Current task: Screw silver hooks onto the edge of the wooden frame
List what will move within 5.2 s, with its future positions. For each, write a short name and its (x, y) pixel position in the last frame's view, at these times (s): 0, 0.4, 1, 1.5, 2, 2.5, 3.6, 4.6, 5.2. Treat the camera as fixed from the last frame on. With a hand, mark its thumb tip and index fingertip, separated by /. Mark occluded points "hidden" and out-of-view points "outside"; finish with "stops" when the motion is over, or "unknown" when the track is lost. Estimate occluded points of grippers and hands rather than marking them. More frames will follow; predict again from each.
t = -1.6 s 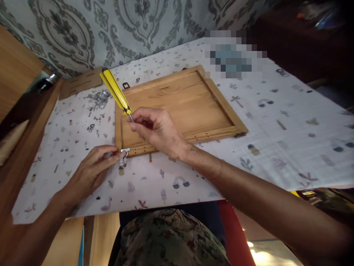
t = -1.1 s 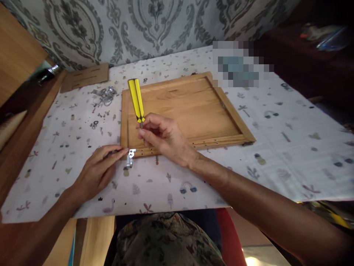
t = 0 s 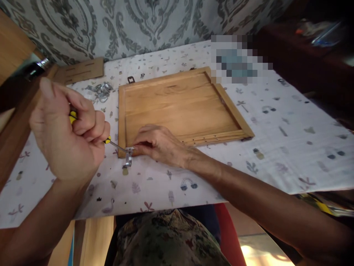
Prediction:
yellow and black screwdriver: (91, 129) (95, 131) (93, 130) (96, 127) (96, 130) (95, 143) (80, 138) (97, 142) (73, 131)
left hand: (35, 68)/(79, 111) (45, 62)/(84, 116) (44, 79)/(81, 115) (86, 86)/(106, 99) (92, 88)/(104, 108) (113, 102)/(113, 126) (61, 98)/(71, 113) (98, 97)/(107, 127) (53, 93)/(58, 105)
right hand: (132, 147)/(133, 150) (131, 149)/(133, 151) (132, 150)/(132, 152) (131, 150)/(132, 152) (132, 151)/(132, 154) (131, 151)/(133, 154) (134, 155)/(131, 153) (134, 155)/(131, 154) (133, 157)/(128, 156)

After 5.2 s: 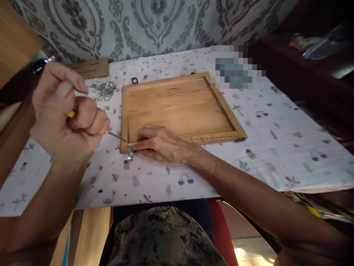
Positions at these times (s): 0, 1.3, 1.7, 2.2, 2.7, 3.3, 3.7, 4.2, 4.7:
yellow and black screwdriver: (86, 122) (47, 120) (154, 99) (161, 112) (160, 116) (159, 117) (161, 121) (163, 145) (159, 153)
silver metal hook: hidden hidden hidden hidden (96, 100) (101, 105) (117, 122) (139, 152) (139, 153)
right hand: (135, 152)/(129, 151) (102, 138)/(111, 135) (133, 103)/(140, 108) (142, 107)/(143, 119) (141, 111)/(141, 122) (140, 112)/(141, 122) (139, 117)/(143, 125) (147, 146)/(146, 147) (149, 150)/(141, 147)

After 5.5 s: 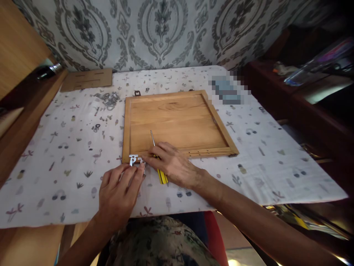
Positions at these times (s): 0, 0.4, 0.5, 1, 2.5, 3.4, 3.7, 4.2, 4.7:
yellow and black screwdriver: (160, 166) (160, 166) (159, 166) (159, 166) (162, 165) (163, 164) (162, 164) (168, 157) (168, 158)
left hand: (139, 175)/(144, 166) (139, 174)/(144, 165) (139, 174)/(144, 165) (143, 170)/(143, 163) (143, 170)/(145, 160) (143, 169)/(145, 161) (143, 169)/(145, 161) (143, 169)/(144, 161) (146, 170)/(147, 163)
right hand: (150, 163)/(141, 159) (151, 162)/(143, 157) (151, 161)/(143, 158) (150, 161)/(143, 157) (152, 160)/(147, 161) (150, 161)/(146, 160) (150, 161)/(146, 161) (157, 153)/(148, 150) (159, 154)/(154, 156)

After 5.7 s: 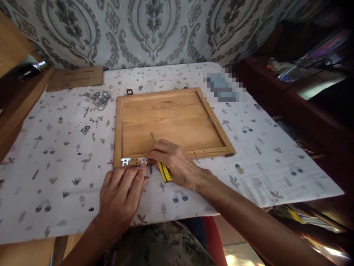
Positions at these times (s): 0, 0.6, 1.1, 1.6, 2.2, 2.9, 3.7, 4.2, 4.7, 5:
yellow and black screwdriver: (162, 166) (163, 164) (161, 166) (159, 169) (158, 171) (156, 168) (157, 171) stops
silver metal hook: (143, 163) (141, 164) (136, 164) stops
left hand: (144, 175)/(146, 167) (142, 174)/(143, 166) (136, 174)/(137, 166) (137, 173)/(138, 166) (136, 174)/(138, 165) (136, 174)/(137, 165) (136, 173)/(137, 165) (130, 176)/(130, 165) (133, 174)/(136, 166) (133, 175)/(137, 167)

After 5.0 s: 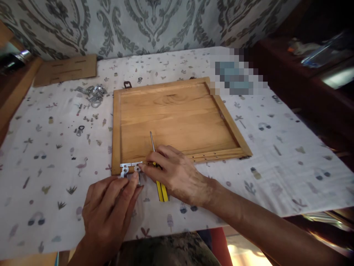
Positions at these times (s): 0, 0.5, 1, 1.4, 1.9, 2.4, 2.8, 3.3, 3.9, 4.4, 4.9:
yellow and black screwdriver: (159, 181) (159, 182) (159, 180) (159, 181) (192, 152) (159, 146) (147, 152) (155, 146) (149, 149) (149, 149) (144, 149)
left hand: (134, 183)/(138, 176) (135, 184)/(138, 176) (133, 181)/(131, 165) (134, 180)/(132, 167) stops
right hand: (149, 169)/(144, 169) (148, 170)/(141, 167) (148, 170)/(142, 168) (150, 169)/(141, 169) (147, 141)/(161, 153) (126, 142)/(144, 162) (110, 152)/(138, 170) (120, 143)/(145, 163) (112, 147)/(143, 165) (112, 146)/(141, 165) (110, 147)/(138, 166)

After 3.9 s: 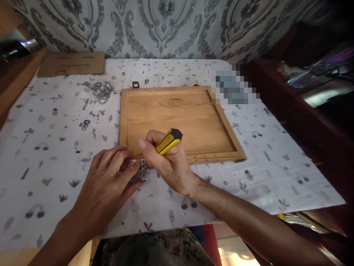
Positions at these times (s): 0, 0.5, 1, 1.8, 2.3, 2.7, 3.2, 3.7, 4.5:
yellow and black screwdriver: (165, 144) (165, 144) (161, 144) (162, 151) (163, 154) stops
left hand: (137, 173)/(139, 165) (139, 173)/(139, 164) (139, 176)/(141, 164) (100, 99)/(98, 94) (102, 95)/(99, 89) (102, 99)/(99, 94) (101, 101)/(99, 96) (93, 106)/(93, 104) (101, 110)/(103, 112)
right hand: (132, 140)/(157, 159) (132, 139)/(154, 159) (131, 139)/(152, 159) (133, 143)/(153, 161) (133, 146)/(152, 163) stops

